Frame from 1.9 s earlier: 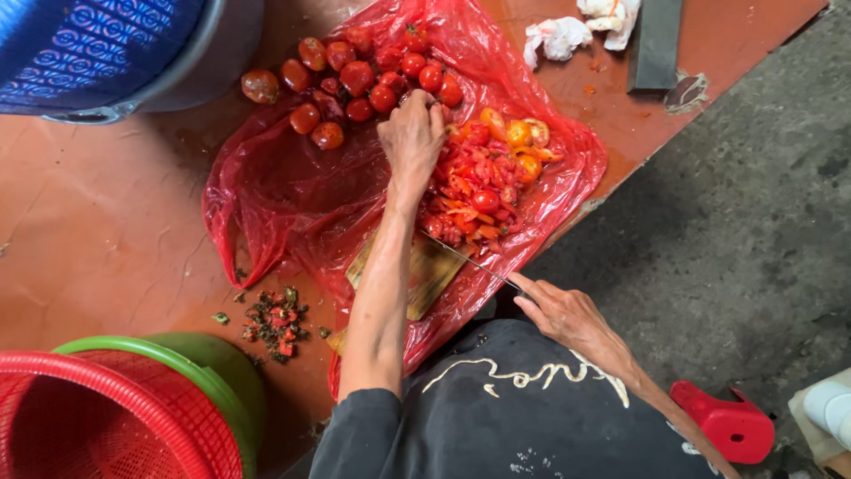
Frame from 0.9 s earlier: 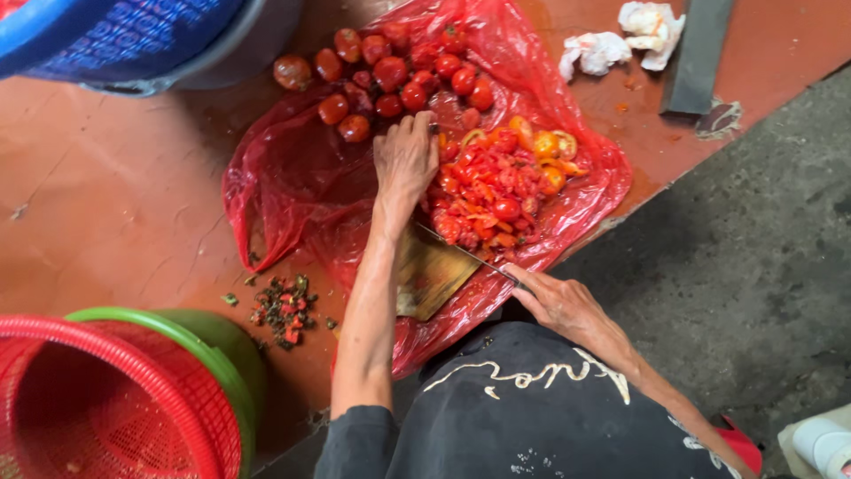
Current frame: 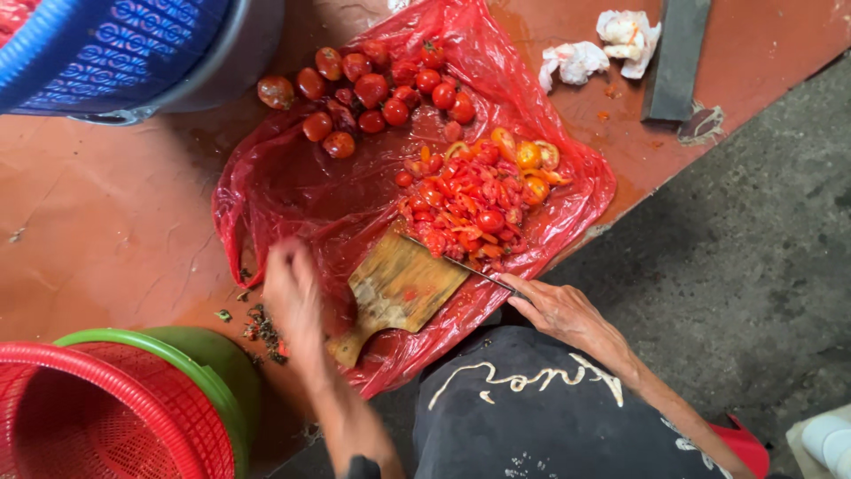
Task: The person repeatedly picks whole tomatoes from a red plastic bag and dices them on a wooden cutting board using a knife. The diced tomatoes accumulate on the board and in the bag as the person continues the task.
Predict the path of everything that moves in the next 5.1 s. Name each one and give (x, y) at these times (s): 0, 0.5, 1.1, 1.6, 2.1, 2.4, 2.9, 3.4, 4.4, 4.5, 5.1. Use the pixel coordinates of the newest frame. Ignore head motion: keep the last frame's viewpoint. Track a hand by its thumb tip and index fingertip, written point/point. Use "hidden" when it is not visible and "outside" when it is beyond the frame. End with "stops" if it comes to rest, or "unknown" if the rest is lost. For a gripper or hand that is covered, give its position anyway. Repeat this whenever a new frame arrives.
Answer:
kitchen knife: (473, 271) (482, 278) (481, 276) (479, 271) (459, 263) (457, 266) (484, 270) (478, 276) (437, 246) (439, 242) (468, 264)
small red tomato piece: hidden hidden (400, 161) (408, 159) (427, 253) (422, 255) (411, 177) hidden hidden hidden hidden
red tomato: (461, 108) (461, 108) (461, 108) (461, 108) (461, 108) (461, 108) (461, 108) (465, 110) (424, 241) (426, 244) (425, 248)
red tomato: (444, 96) (444, 96) (444, 96) (444, 96) (444, 96) (444, 96) (444, 96) (445, 100) (416, 128) stops
left hand: (297, 253)/(296, 245) (442, 149)/(427, 138) (407, 158)/(402, 151) (411, 155)/(409, 155) (428, 263)/(415, 249) (427, 257)/(417, 246) (416, 191)/(410, 180) (462, 116)/(467, 99) (430, 256)/(421, 241) (430, 258)/(423, 242) (423, 259)/(417, 243)
right hand: (511, 304)/(500, 271) (513, 309)/(500, 272) (514, 305)/(502, 273) (512, 305)/(503, 273) (501, 305)/(493, 272) (498, 307)/(488, 275) (535, 317)/(526, 283) (508, 311)/(501, 280) (479, 291)/(475, 258) (483, 291)/(478, 262) (516, 314)/(508, 278)

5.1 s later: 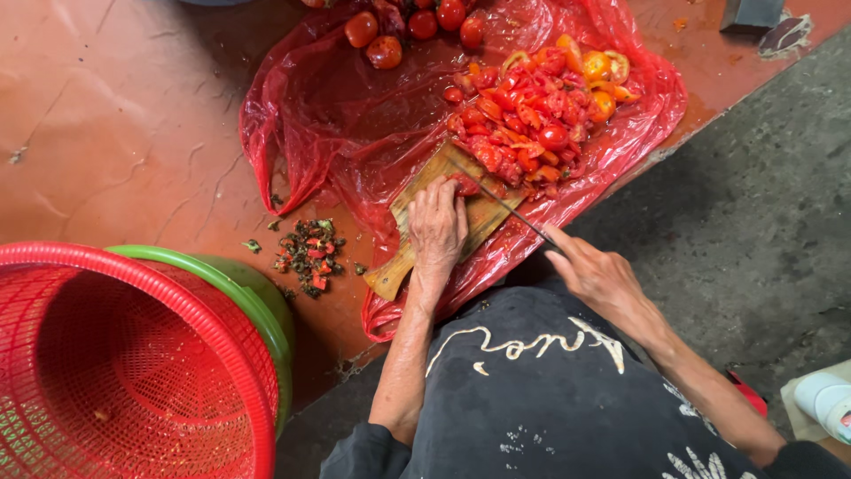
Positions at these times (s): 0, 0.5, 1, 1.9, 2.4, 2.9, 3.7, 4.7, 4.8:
kitchen knife: (505, 206) (518, 216) (487, 200) (513, 212) (505, 207) (485, 198) (534, 172) (528, 191) (518, 179)
red tomato: (472, 31) (472, 31) (472, 31) (472, 31) (472, 31) (472, 31) (472, 31) (461, 84) (474, 150)
left hand: (457, 198)/(452, 181) (459, 198)/(456, 185) (458, 200)/(456, 187) (459, 202)/(456, 193) (470, 196)/(459, 183) (472, 202)/(469, 190) (489, 176)/(479, 161) (448, 95)/(444, 81) (462, 154)/(458, 140)
right hand: (551, 262)/(547, 224) (569, 262)/(562, 224) (532, 241)/(524, 210) (561, 258)/(556, 223) (548, 261)/(547, 225) (521, 247)/(520, 214) (574, 213)/(569, 180) (559, 235)/(555, 202) (558, 230)/(555, 199)

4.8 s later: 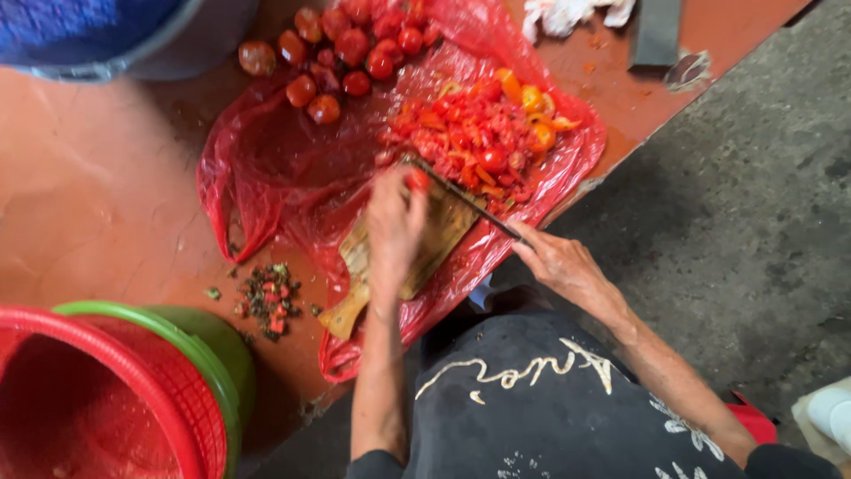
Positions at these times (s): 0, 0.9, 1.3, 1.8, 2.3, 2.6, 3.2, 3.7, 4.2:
kitchen knife: (472, 204) (466, 231) (462, 225) (496, 226) (477, 211) (475, 207) (484, 232) (472, 202) (448, 209)
red tomato: (416, 181) (428, 224) (427, 224) (445, 218) (462, 228) (429, 216) stops
left hand: (416, 185)/(411, 171) (435, 226)/(421, 210) (433, 226)/(425, 211) (438, 218)/(427, 208) (466, 231)/(459, 209) (438, 214)/(428, 198) (449, 221)/(436, 208) (444, 220)/(433, 210) (446, 225)/(442, 218)
right hand: (515, 248)/(509, 219) (520, 274)/(510, 240) (508, 266)/(502, 233) (547, 273)/(539, 241) (518, 251)/(513, 221) (519, 248)/(512, 219) (531, 275)/(521, 241) (517, 245)/(506, 214) (496, 246)/(488, 215)

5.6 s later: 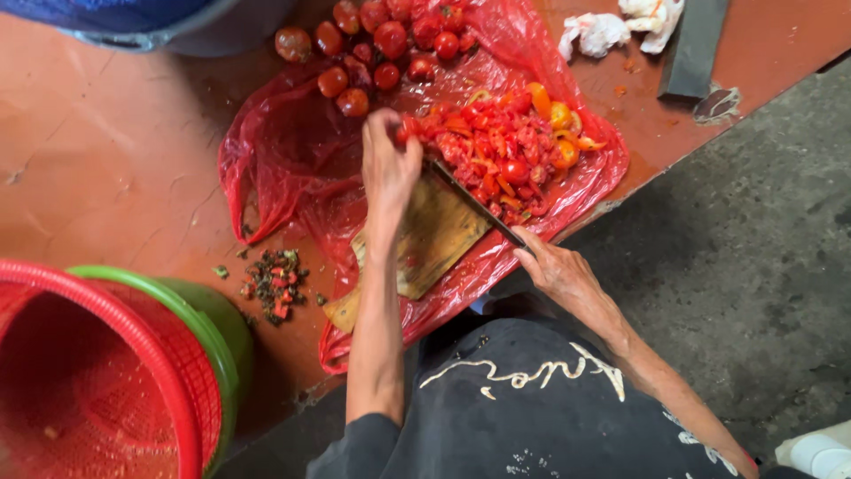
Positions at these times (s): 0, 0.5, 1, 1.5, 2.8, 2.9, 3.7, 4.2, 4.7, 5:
kitchen knife: (484, 212) (462, 224) (473, 236) (461, 211) (467, 245) (452, 236) (470, 244) (487, 247) (471, 243) (443, 220)
red tomato: (403, 130) (430, 225) (429, 228) (436, 235) (430, 237) (429, 236) (427, 232) (428, 233) (430, 227) (430, 225)
left hand: (408, 136)/(394, 119) (434, 232)/(419, 213) (431, 233)/(419, 215) (419, 230)/(413, 209) (437, 243)/(425, 227) (437, 243)/(424, 226) (432, 238)/(419, 226) (433, 234)/(424, 221) stops
right hand: (518, 254)/(517, 224) (509, 272)/(502, 239) (525, 279)/(513, 246) (506, 256)/(499, 222) (518, 291)/(504, 257) (507, 283)/(494, 250) (524, 288)/(510, 256) (536, 289)/(523, 256) (521, 292)/(511, 257) (486, 264)/(475, 230)

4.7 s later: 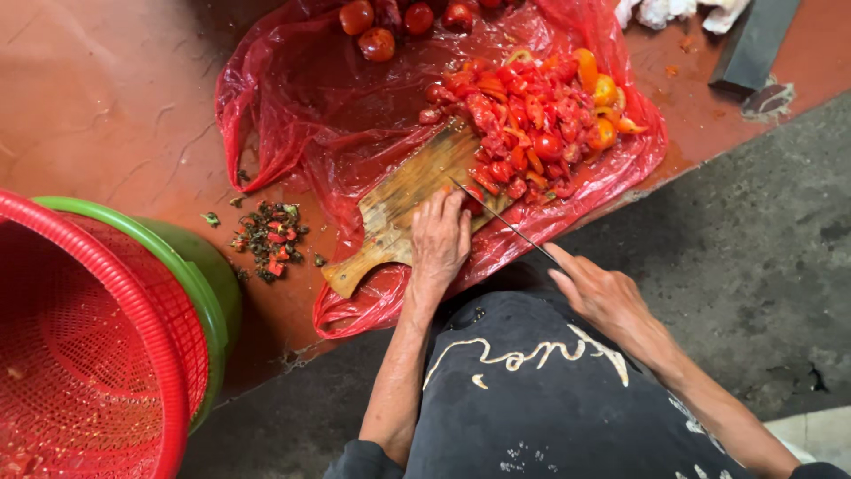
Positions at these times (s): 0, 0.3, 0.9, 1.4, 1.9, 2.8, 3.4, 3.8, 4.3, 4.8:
kitchen knife: (505, 222) (485, 194) (493, 201) (462, 188) (497, 205) (467, 188) (495, 218) (479, 182) (535, 187) (528, 191)
dark red tomato: (457, 17) (457, 17) (457, 17) (457, 17) (468, 24) (460, 199) (458, 196) (464, 190) hidden hidden
red tomato: hidden hidden hidden hidden outside outside outside outside outside (472, 31)
left hand: (466, 212)/(462, 191) (468, 207)/(459, 190) (469, 208)/(460, 194) (470, 209)/(461, 197) (466, 44)/(469, 9) (467, 202)/(454, 184) (461, 203)/(448, 187) (465, 194)/(459, 180) outside (458, 41)/(453, 31)
right hand: (552, 278)/(547, 241) (524, 246)/(519, 209) (541, 256)/(534, 221) (505, 235)/(499, 203) (541, 260)/(536, 227) (506, 240)/(505, 207) (537, 271)/(532, 233) (516, 227)/(515, 195) (563, 253)/(570, 215) (554, 243)/(556, 212)

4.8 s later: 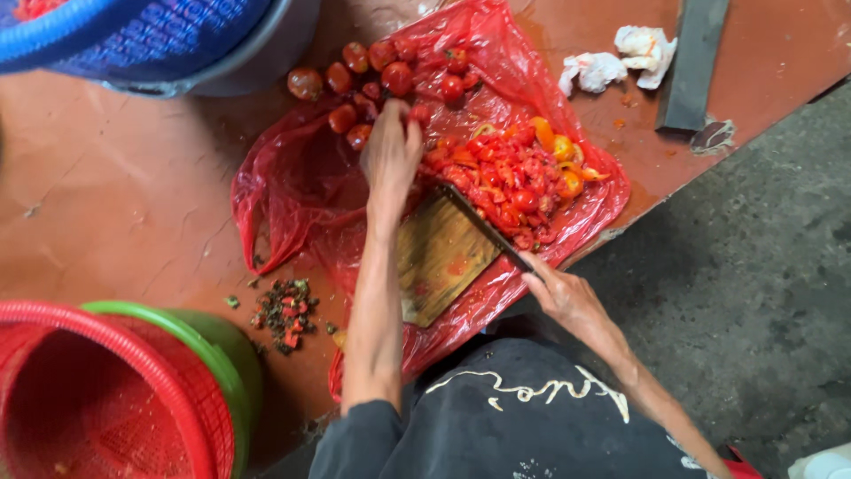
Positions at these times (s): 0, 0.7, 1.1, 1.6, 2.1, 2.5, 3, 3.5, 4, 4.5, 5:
kitchen knife: (495, 236) (470, 249) (439, 225) (471, 257) (452, 234) (443, 249) (489, 248) (487, 248) (503, 258) (490, 242) (501, 242)
red tomato: (414, 116) (429, 237) (425, 243) (420, 242) (418, 243) (415, 245) hidden hidden hidden hidden hidden
orange-red tomato: (359, 137) (359, 137) (359, 137) (359, 137) (359, 137) (359, 137) (359, 137) (359, 137) (359, 137) (359, 137) (360, 114)
small tomato stem scrap: hidden hidden hidden hidden hidden hidden (444, 226) (436, 217) (294, 287) hidden hidden
left hand: (410, 121)/(405, 115) (442, 249)/(424, 232) (434, 248)/(426, 233) (433, 251)/(422, 238) (429, 256)/(416, 244) (428, 253)/(419, 245) (409, 255)/(404, 251) (446, 227)/(435, 217) (315, 282)/(311, 274) (303, 189)/(294, 179) (360, 112)/(353, 99)
right hand: (527, 280)/(524, 251) (514, 295)/(504, 262) (484, 268)/(474, 239) (514, 297)/(502, 264) (495, 276)/(485, 245) (487, 291)/(478, 261) (530, 293)/(521, 263) (532, 297)/(523, 266) (540, 299)/(530, 269) (531, 286)/(524, 254) (537, 288)/(533, 257)

